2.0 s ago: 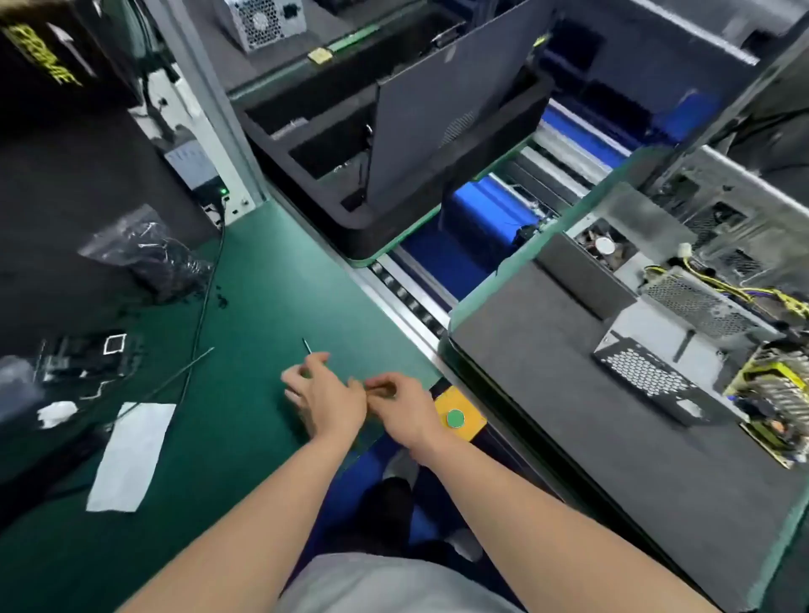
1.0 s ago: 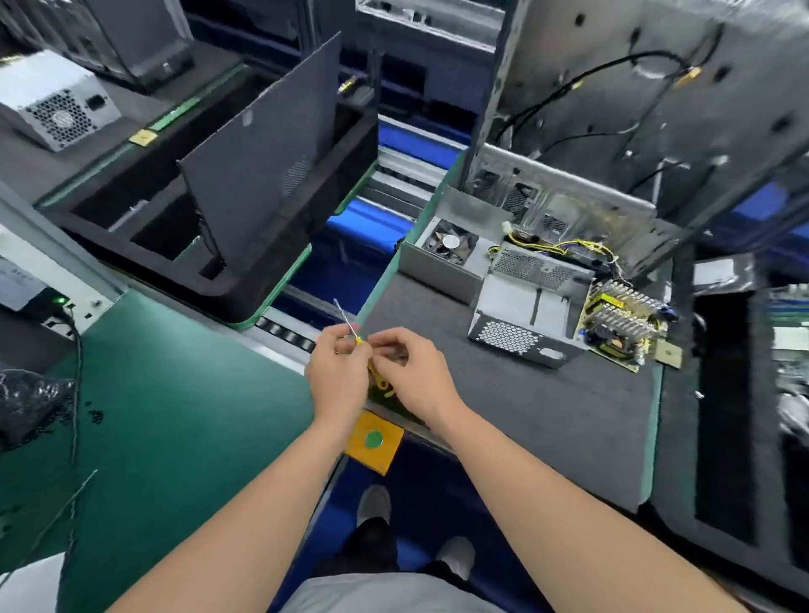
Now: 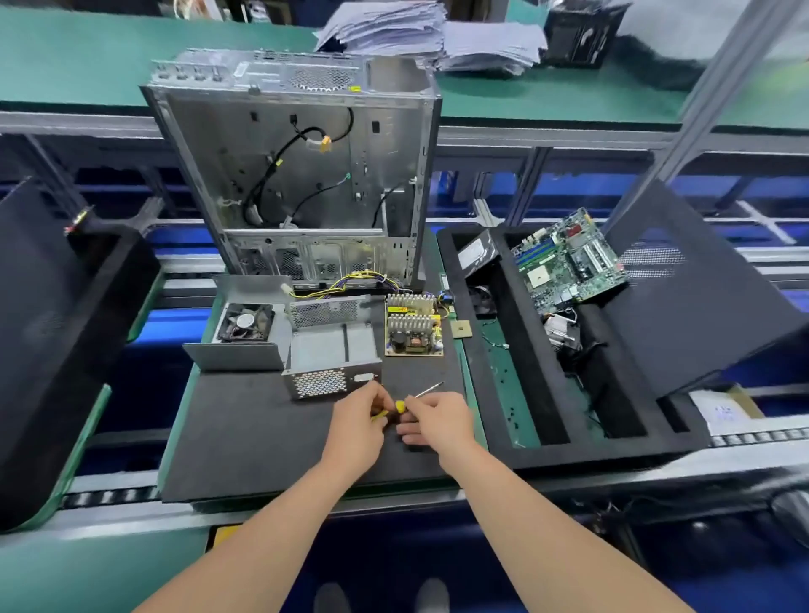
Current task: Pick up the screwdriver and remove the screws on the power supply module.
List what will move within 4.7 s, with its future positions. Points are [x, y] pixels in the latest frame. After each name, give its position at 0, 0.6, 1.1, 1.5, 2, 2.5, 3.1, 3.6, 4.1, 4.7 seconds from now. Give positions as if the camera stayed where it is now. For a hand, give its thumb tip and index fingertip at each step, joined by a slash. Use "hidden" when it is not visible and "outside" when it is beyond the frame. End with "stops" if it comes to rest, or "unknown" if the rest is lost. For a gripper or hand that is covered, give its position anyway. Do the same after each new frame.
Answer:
power supply circuit board with wires: [413, 326] [413, 326] [410, 327] [411, 329] [412, 330] [410, 314] [375, 325] [360, 315] [368, 311] [362, 315]
left hand: [378, 421]/[390, 414] [386, 372]/[407, 363] [351, 311]/[358, 292] [342, 312]/[351, 289] [337, 301]/[346, 290] [333, 259]/[355, 256] [268, 244]/[301, 232] [307, 260]/[325, 259] [367, 337]/[339, 280] [363, 321]/[348, 276]
right hand: [410, 399]/[404, 410] [421, 351]/[418, 360] [399, 346]/[401, 285] [407, 350]/[398, 290] [422, 322]/[403, 294] [416, 306]/[401, 267] [378, 325]/[357, 278] [352, 298]/[366, 258] [351, 293]/[383, 275] [343, 296]/[378, 281]

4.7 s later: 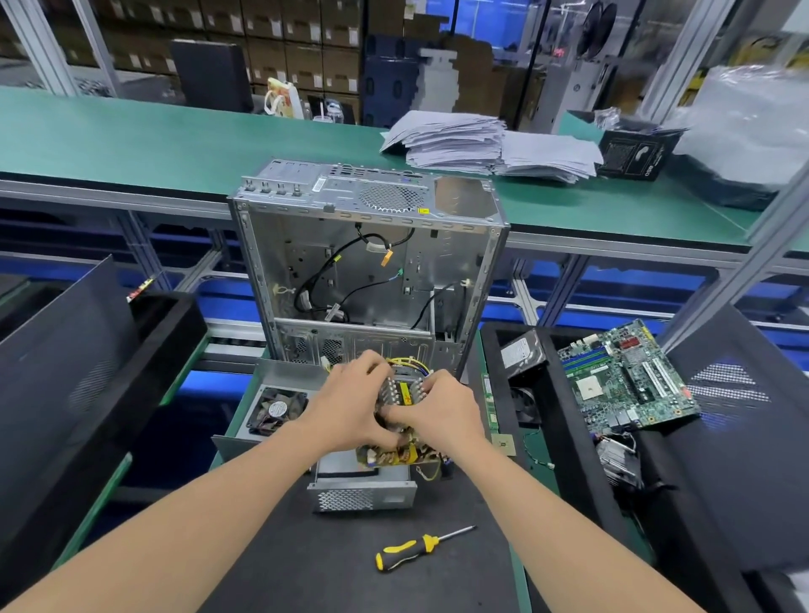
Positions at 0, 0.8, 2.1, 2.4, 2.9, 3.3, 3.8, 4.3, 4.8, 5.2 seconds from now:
power supply circuit board with wires: [399, 423] [388, 440] [390, 445] [390, 445] [385, 451] stops
left hand: [402, 440]/[390, 381] [381, 461]/[385, 393] [379, 465]/[371, 398] [380, 464]/[370, 392] [346, 397]/[350, 400] [365, 338]/[370, 326] [384, 468]/[379, 423] [379, 480]/[357, 428] [377, 472]/[360, 413] [367, 473]/[363, 413]
right hand: [384, 410]/[422, 393] [400, 370]/[408, 378] [427, 364]/[418, 367] [427, 370]/[417, 376] [420, 381]/[413, 386] [424, 367]/[429, 369] [440, 421]/[450, 416] [426, 493]/[437, 464] [433, 488]/[437, 467] [417, 493]/[428, 480]

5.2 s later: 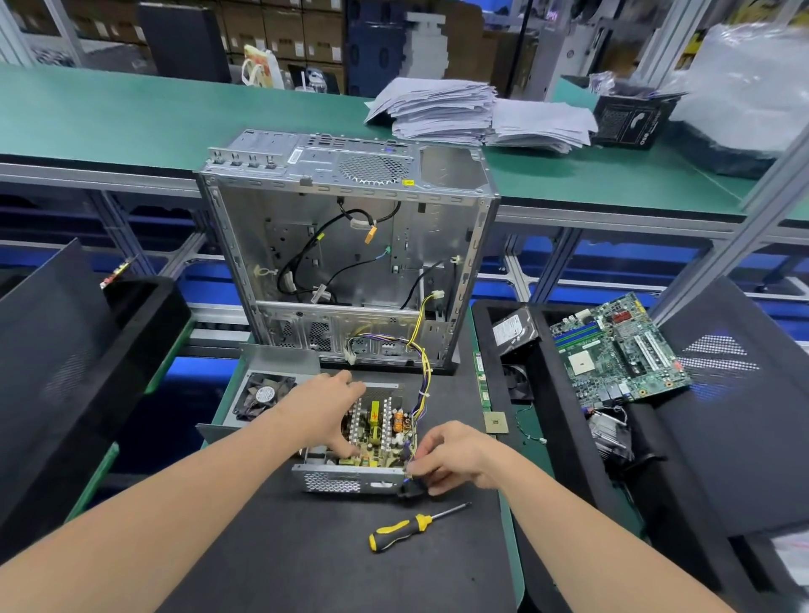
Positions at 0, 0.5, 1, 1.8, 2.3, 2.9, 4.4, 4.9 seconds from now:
power supply circuit board with wires: [378, 434] [373, 434] [370, 435] [369, 435] [363, 433] [358, 440] stops
left hand: [358, 456]/[352, 396] [357, 452]/[350, 388] [350, 459]/[357, 391] [356, 455]/[352, 395] [318, 465]/[343, 389] [299, 443]/[346, 375] [335, 449]/[352, 408] [333, 453]/[341, 432]
right hand: [409, 474]/[420, 461] [407, 462]/[408, 459] [396, 467]/[404, 465] [419, 470]/[402, 459] [373, 424]/[397, 435] [374, 436]/[392, 446] [387, 454]/[386, 444] [401, 445]/[390, 441]

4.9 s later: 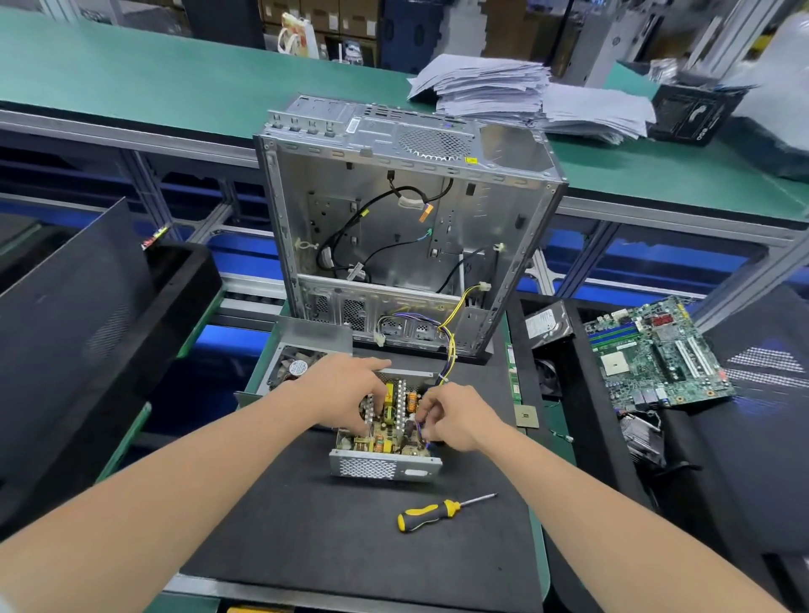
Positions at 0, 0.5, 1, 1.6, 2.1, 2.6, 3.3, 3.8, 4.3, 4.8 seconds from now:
left hand: [367, 432]/[374, 412] [366, 433]/[375, 414] [368, 433]/[376, 412] [413, 380]/[400, 380] [479, 402]/[485, 401] [469, 400]/[475, 402] [556, 453]/[565, 458] [547, 449]/[559, 452] [525, 451]/[533, 447] [527, 452]/[535, 449]
right hand: [433, 430]/[423, 425] [428, 458]/[425, 425] [418, 459]/[418, 429] [425, 432]/[433, 416] [531, 430]/[524, 406] [538, 425]/[532, 402] [636, 475]/[630, 455] [608, 487]/[585, 473] [587, 513]/[579, 509] [570, 482]/[581, 498]

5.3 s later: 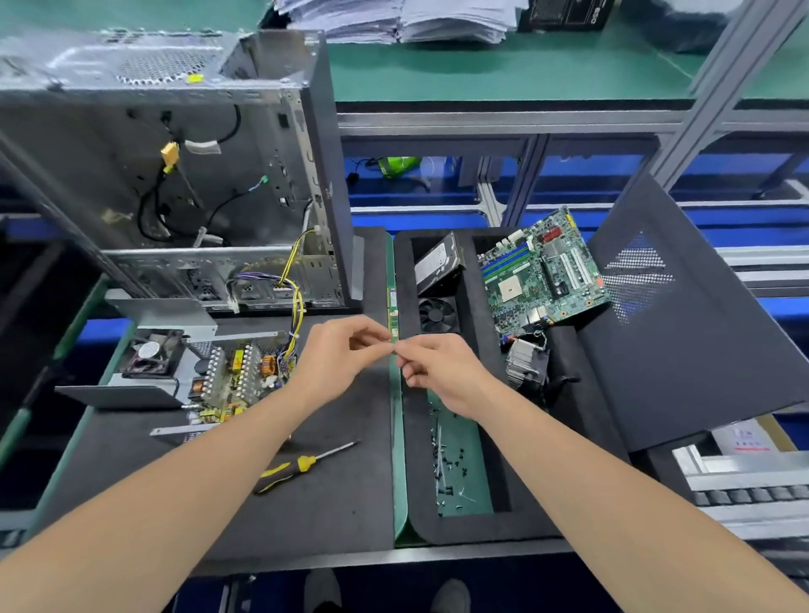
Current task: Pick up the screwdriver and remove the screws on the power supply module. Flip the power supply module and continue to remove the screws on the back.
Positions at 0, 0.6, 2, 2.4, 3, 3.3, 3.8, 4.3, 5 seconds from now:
yellow and black screwdriver: [300, 466] [300, 466] [321, 284] [314, 286] [302, 296] [313, 295] [344, 299] [385, 298] [390, 306]
power supply circuit board with wires: [238, 380] [238, 380] [238, 380] [238, 380] [238, 380] [238, 380] [244, 392] [283, 407] [287, 409]
perforated metal power supply base: [227, 392] [227, 392] [227, 392] [227, 392] [227, 392] [227, 392] [233, 406] [284, 417] [291, 418]
left hand: [391, 349]/[392, 344] [282, 348]/[281, 353] [255, 315]/[267, 316] [252, 317]/[261, 318] [252, 322]/[268, 326] [235, 323]/[254, 322] [235, 331]/[245, 332] [294, 339]/[302, 320] [305, 318]/[308, 325]
right hand: [397, 349]/[390, 358] [295, 386]/[297, 387] [304, 275]/[317, 271] [297, 277]/[314, 272] [281, 287]/[306, 284] [294, 285]/[315, 284] [328, 288]/[348, 289] [371, 286]/[390, 290] [380, 293]/[397, 296]

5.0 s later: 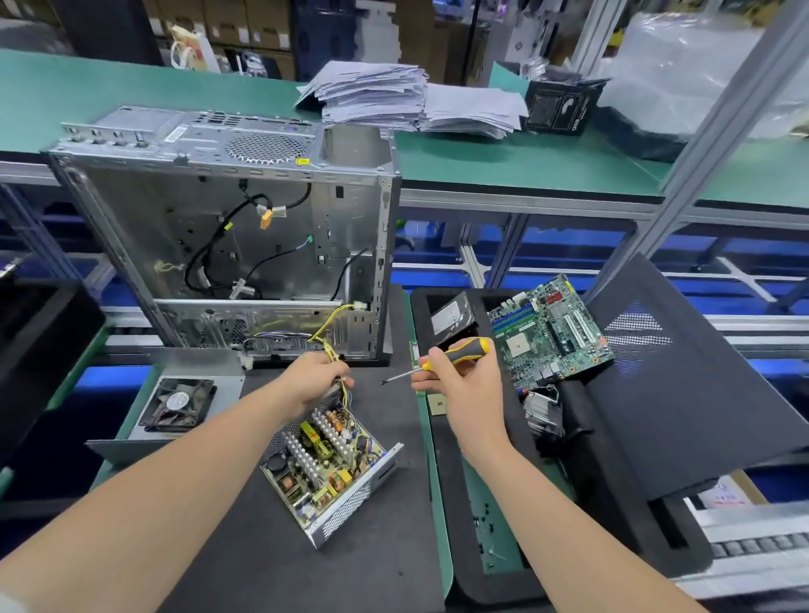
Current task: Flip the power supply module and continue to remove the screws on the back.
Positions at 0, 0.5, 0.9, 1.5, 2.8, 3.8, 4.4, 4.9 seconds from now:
yellow and black screwdriver: [437, 361] [433, 355] [428, 356] [425, 361] [388, 365] [399, 383] [400, 398] [399, 397]
power supply circuit board with wires: [322, 464] [327, 473] [339, 481] [339, 482] [336, 467] [325, 473] stops
perforated metal power supply base: [331, 474] [335, 480] [347, 486] [345, 487] [342, 466] [343, 476] stops
left hand: [342, 371]/[345, 378] [324, 373]/[320, 375] [325, 346]/[319, 359] [272, 352]/[277, 357] [211, 406]/[214, 385] [325, 415]/[330, 418] [377, 423]/[356, 417] [380, 429]/[371, 416]
right hand: [438, 349]/[450, 353] [431, 344]/[448, 347] [429, 345]/[444, 346] [426, 352]/[436, 353] [389, 355]/[397, 355] [390, 380]/[402, 370] [390, 397]/[403, 389] [389, 394]/[402, 385]

